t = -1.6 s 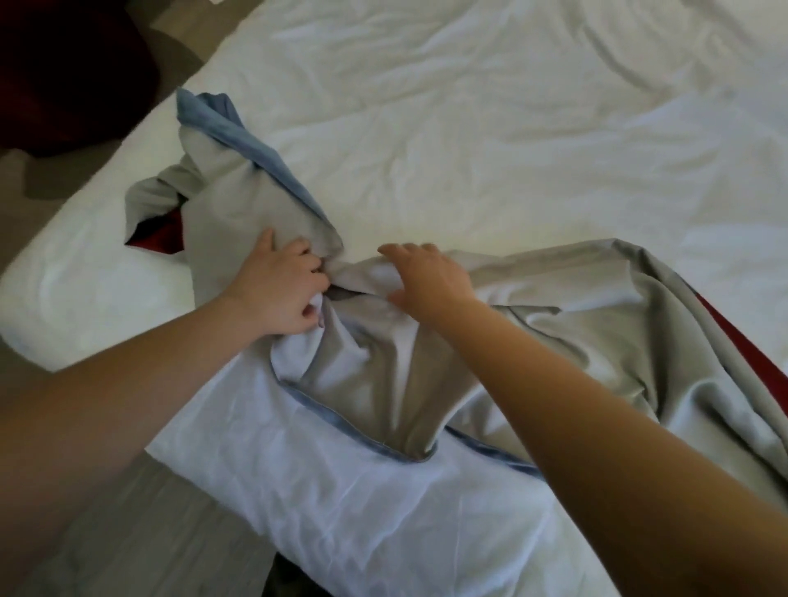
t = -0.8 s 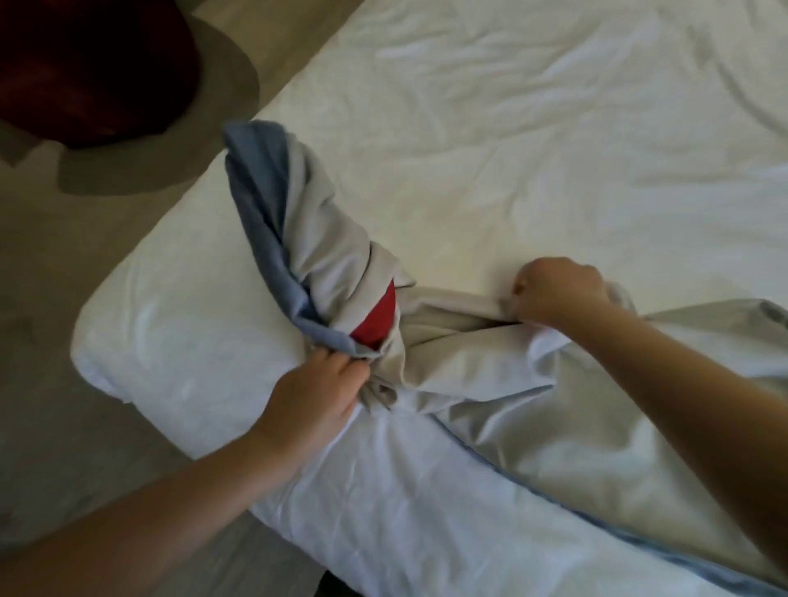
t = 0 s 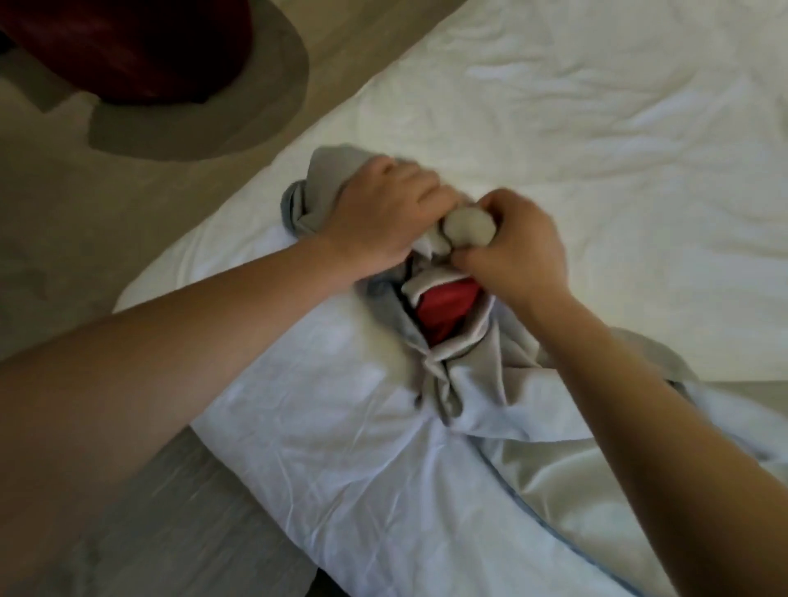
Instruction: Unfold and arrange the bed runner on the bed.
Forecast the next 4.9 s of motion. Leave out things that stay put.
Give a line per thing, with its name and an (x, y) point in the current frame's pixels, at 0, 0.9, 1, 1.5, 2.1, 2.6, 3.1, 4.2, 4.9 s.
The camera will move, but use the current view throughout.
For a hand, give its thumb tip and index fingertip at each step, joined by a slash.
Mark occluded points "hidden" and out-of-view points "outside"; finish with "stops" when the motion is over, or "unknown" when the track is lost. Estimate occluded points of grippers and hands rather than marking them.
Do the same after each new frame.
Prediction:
blue-gray bed runner with red stripe: (505, 388) (463, 344) (464, 341) (547, 372) outside outside outside outside outside
left hand: (404, 218)/(436, 201) (328, 267)/(387, 232) (319, 235)/(365, 222) (396, 255)/(407, 224) outside outside outside outside outside
right hand: (454, 251)/(474, 222) (462, 241)/(470, 236) (506, 229)/(494, 223) (582, 376)/(579, 333) outside outside outside outside outside

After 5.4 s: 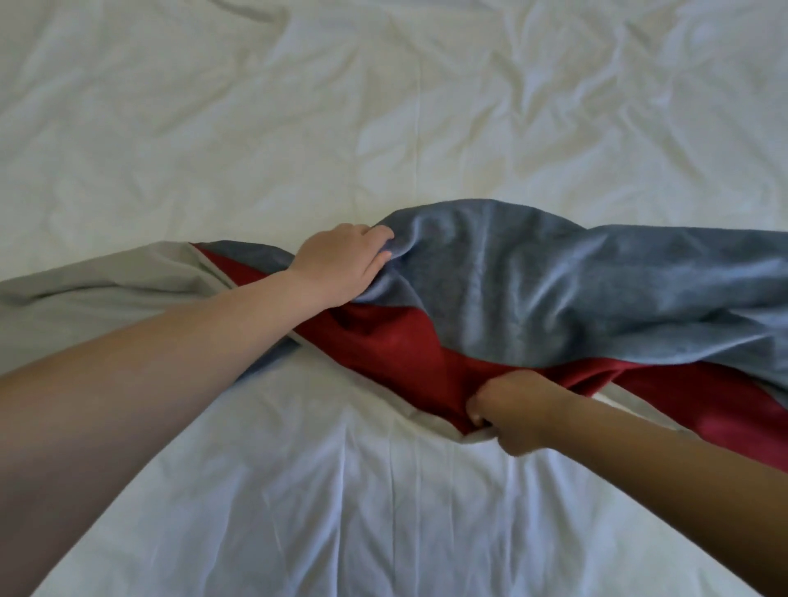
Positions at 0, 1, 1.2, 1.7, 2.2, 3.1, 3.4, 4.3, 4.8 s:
blue-gray bed runner with red stripe: (431, 320) (435, 285) (434, 287) (442, 281) (416, 306) (422, 374) (447, 355) (463, 339) (414, 336)
left hand: (386, 246)/(388, 232) (317, 171)/(323, 168) (304, 184)/(316, 146) (331, 367)/(345, 349) (352, 374)/(357, 368) (425, 338)/(406, 348) (424, 220)/(443, 214) (417, 176)/(419, 156) (317, 181)/(302, 153)
right hand: (494, 432)/(477, 427) (474, 188)/(464, 179) (450, 223)/(445, 198) (409, 376)/(419, 324) (419, 391)/(412, 383) (455, 312)/(455, 315) (507, 212)/(501, 215) (530, 178)/(527, 169) (418, 207)/(433, 178)

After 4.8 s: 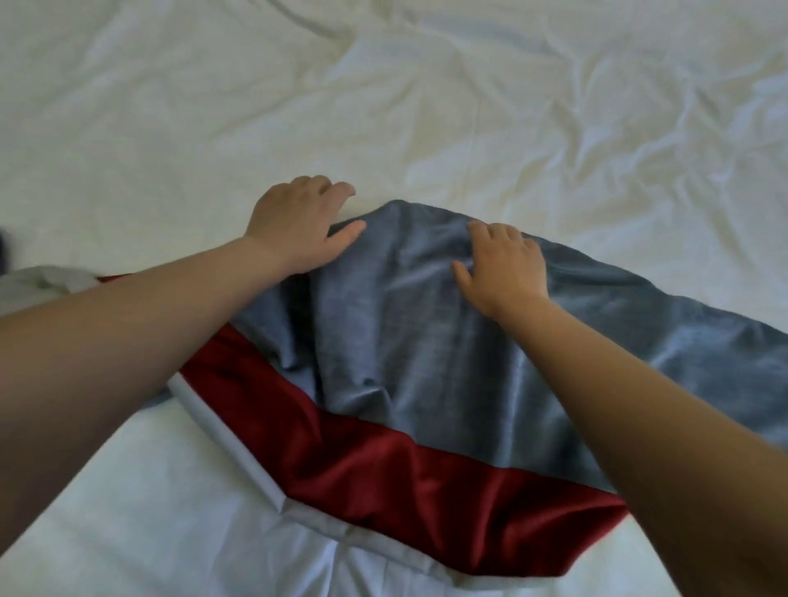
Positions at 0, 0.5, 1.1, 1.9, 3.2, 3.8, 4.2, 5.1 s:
blue-gray bed runner with red stripe: (431, 388) (259, 352) (200, 348) (161, 309) (121, 392) (161, 346) (171, 341) (65, 300)
left hand: (359, 221)/(348, 187) (182, 272)/(174, 276) (119, 317)/(126, 314) (22, 368)/(29, 365) (16, 367)/(44, 340) (47, 302)/(54, 283) (51, 280)/(19, 268) outside
right hand: (454, 258)/(474, 229) (237, 272)/(232, 253) (238, 304)/(233, 297) (126, 373)/(121, 370) (79, 332)/(61, 324) (135, 239)/(123, 228) (200, 216)/(187, 207) outside

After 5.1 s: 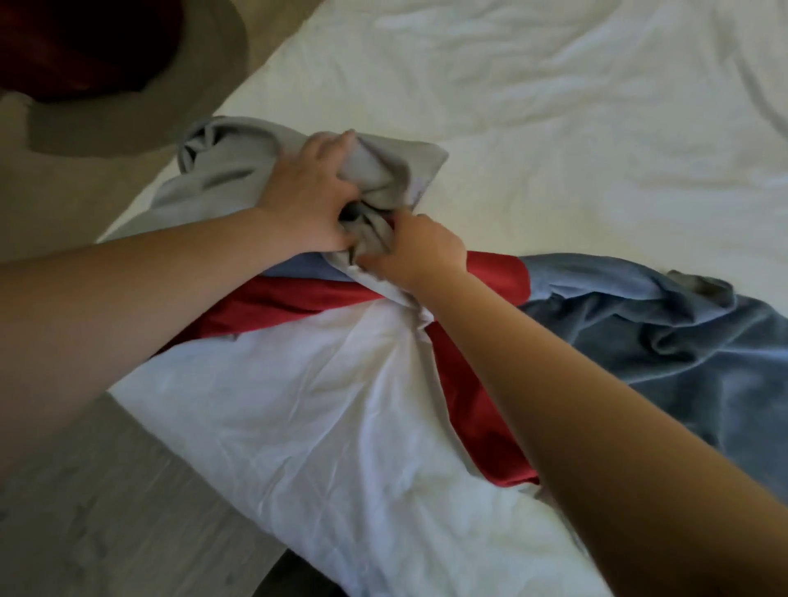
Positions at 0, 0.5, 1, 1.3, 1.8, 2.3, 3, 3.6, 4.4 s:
blue-gray bed runner with red stripe: (505, 295) (482, 308) (561, 350) (599, 357) (635, 411) (611, 403) (427, 290) (330, 200) (324, 169)
left hand: (347, 234)/(342, 210) (378, 152)/(360, 142) (471, 189)/(500, 155) (532, 262)/(521, 268) (562, 362)/(539, 370) (418, 233)/(429, 172) (268, 183)/(217, 155) (112, 141)/(77, 56) (123, 210)/(111, 186)
right hand: (364, 245)/(391, 229) (480, 201)/(482, 194) (570, 226)/(590, 228) (648, 210)/(635, 231) (593, 298)/(578, 270) (549, 315)/(533, 291) (386, 180)/(394, 177) (277, 44)/(281, 35) (202, 151)/(217, 158)

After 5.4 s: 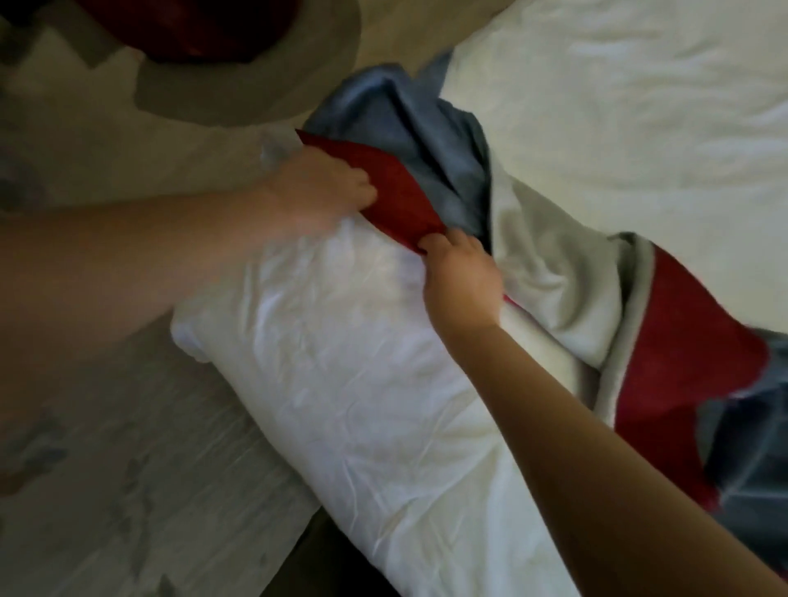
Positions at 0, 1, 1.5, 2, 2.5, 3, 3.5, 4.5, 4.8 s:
blue-gray bed runner with red stripe: (579, 295) (685, 387) outside outside outside outside (773, 323) (695, 408) (672, 402)
left hand: (343, 206)/(353, 203) (490, 296)/(485, 294) (632, 221)/(632, 221) (667, 316)/(701, 291) (623, 306)/(640, 259) (749, 86)/(730, 89) (600, 165)/(642, 94) (425, 373)/(435, 370) (456, 288)/(476, 284)
right hand: (437, 258)/(427, 246) (611, 341)/(611, 307) outside outside (623, 379)/(664, 361) outside outside (523, 418)/(506, 381) (544, 313)/(534, 300)

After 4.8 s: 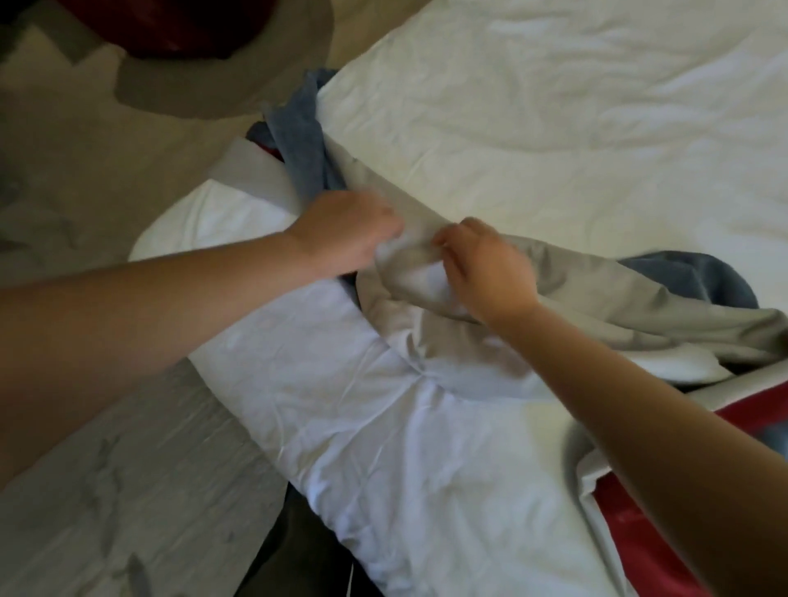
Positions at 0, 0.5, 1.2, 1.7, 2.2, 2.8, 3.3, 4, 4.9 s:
blue-gray bed runner with red stripe: (554, 326) (562, 302) (623, 314) (628, 330) (552, 342) (396, 265) (372, 163) (446, 217) (540, 333)
left hand: (366, 230)/(389, 230) (366, 181)/(368, 182) (448, 173)/(456, 151) (319, 186)/(320, 181) (275, 239)/(288, 233) (249, 144)/(284, 152) (160, 83)/(155, 97) (263, 226)/(281, 211) (317, 351)/(319, 336)
right hand: (443, 250)/(439, 242) (478, 233)/(481, 217) (578, 243)/(596, 215) (454, 271)/(447, 260) (390, 354)/(385, 343) (306, 165)/(310, 161) outside (342, 282)/(369, 267) (397, 351)/(415, 356)

